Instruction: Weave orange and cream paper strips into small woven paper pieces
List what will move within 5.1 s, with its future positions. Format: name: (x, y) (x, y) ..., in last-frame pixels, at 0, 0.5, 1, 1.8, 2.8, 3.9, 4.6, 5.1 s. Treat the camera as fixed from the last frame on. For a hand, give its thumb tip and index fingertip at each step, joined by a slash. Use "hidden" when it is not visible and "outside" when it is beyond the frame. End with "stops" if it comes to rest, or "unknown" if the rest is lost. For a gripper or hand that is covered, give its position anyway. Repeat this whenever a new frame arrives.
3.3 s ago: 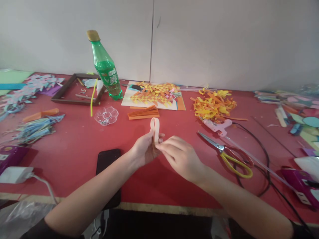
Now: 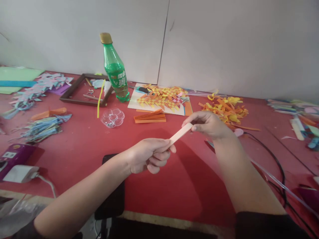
bundle of cream paper strips: (177, 135) (177, 140) (177, 141) (171, 156) (173, 150) (179, 170) (149, 173) (150, 166)
scissors with yellow and red handles: (211, 145) (211, 145) (211, 145) (211, 145) (211, 145) (211, 145) (221, 155) (226, 159)
left hand: (169, 142)/(172, 152) (168, 144)/(168, 155) (168, 146)/(165, 158) (154, 162)/(153, 166) (149, 155)/(152, 153) (177, 172)/(179, 185) (158, 147)/(167, 151) (157, 145)/(165, 146)
right hand: (190, 130)/(186, 124) (188, 132)/(187, 129) (188, 134)/(186, 131) (185, 153)/(185, 150) (194, 151)/(195, 147) (183, 191)/(175, 160) unknown

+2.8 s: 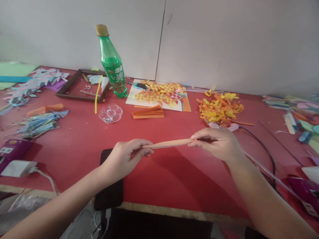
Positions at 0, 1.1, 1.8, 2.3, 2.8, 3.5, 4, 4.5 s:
bundle of cream paper strips: (170, 143) (175, 162) (146, 164) (148, 159) stops
scissors with yellow and red handles: (221, 146) (221, 146) (221, 151) (221, 153) (198, 176) (189, 179) stops
left hand: (147, 148)/(150, 147) (174, 163)/(176, 175) (155, 139)/(164, 143) (155, 138)/(163, 139) (152, 136)/(163, 140) (153, 138)/(160, 144) (154, 138)/(164, 142) (154, 139)/(164, 142)
right hand: (190, 143)/(192, 140) (179, 180)/(172, 152) unknown

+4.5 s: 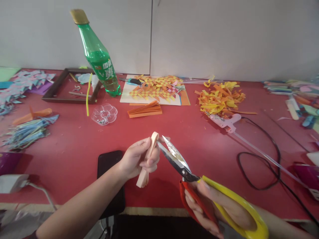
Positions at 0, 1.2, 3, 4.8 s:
bundle of cream paper strips: (148, 160) (147, 162) (163, 156) (165, 158)
scissors with yellow and red handles: (195, 180) (196, 182) (200, 190) hidden
left hand: (152, 139)/(164, 142) (150, 139)/(162, 144) (160, 155)/(159, 169) (162, 158)/(159, 173)
right hand: (198, 178)/(197, 208) (199, 180)/(197, 215) (212, 193)/(207, 221) unknown

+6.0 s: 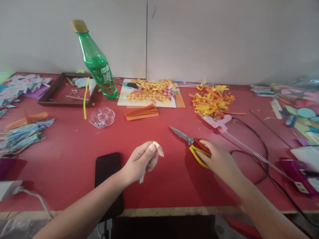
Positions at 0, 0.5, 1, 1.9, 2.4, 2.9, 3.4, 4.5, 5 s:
bundle of cream paper strips: (155, 146) (146, 168) (153, 154) (151, 158) (151, 160) (153, 161) (155, 160) (159, 160) (159, 159)
scissors with yellow and red handles: (195, 144) (210, 128) (210, 133) stops
left hand: (152, 144)/(160, 156) (153, 137)/(159, 148) (160, 139)/(167, 142) (161, 140)/(159, 142) (160, 140)/(158, 142) (165, 142)/(162, 138) (163, 142)/(160, 137) (164, 140)/(166, 137) (165, 139)/(168, 139)
right hand: (197, 148)/(198, 142) (213, 133)/(213, 128) (169, 129)/(166, 126) (164, 136)/(163, 131) (164, 137)/(163, 132) (161, 138)/(162, 139) (161, 138)/(163, 139) (161, 139)/(166, 138) (162, 137)/(167, 138)

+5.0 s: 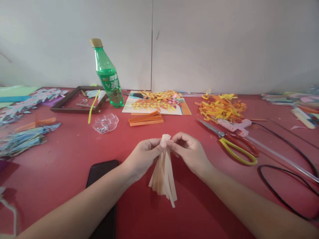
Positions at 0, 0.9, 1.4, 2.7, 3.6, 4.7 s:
bundle of cream paper strips: (164, 170) (159, 174) (156, 170) (160, 174) (154, 174) (155, 173)
left hand: (171, 142)/(175, 145) (170, 142)/(173, 149) (165, 140)/(168, 145) (163, 145)/(167, 149) (167, 144)/(171, 150) (165, 146)/(170, 151)
right hand: (168, 142)/(173, 144) (164, 147)/(170, 146) (168, 150)/(170, 146) (168, 148)/(170, 151) (167, 152)/(173, 152) (170, 144)/(170, 144)

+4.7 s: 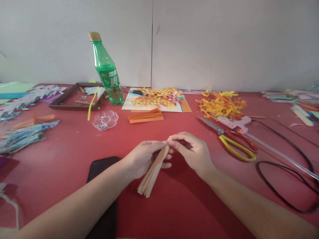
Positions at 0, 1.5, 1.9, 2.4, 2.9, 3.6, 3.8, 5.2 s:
bundle of cream paper strips: (156, 169) (165, 149) (165, 139) (159, 171) (154, 170) (154, 171) (154, 172) (172, 141)
left hand: (165, 143)/(170, 148) (166, 159)/(174, 154) (160, 144)/(167, 138) (168, 144)/(171, 150) (169, 146)/(164, 148) (168, 145)/(166, 145) (167, 146)/(166, 146) (140, 129)/(139, 120)
right hand: (170, 140)/(170, 141) (177, 132)/(176, 135) (186, 126)/(184, 126) (173, 140)/(172, 142) (171, 140)/(169, 141) (173, 140)/(171, 140) (172, 142)/(171, 142) (181, 123)/(183, 126)

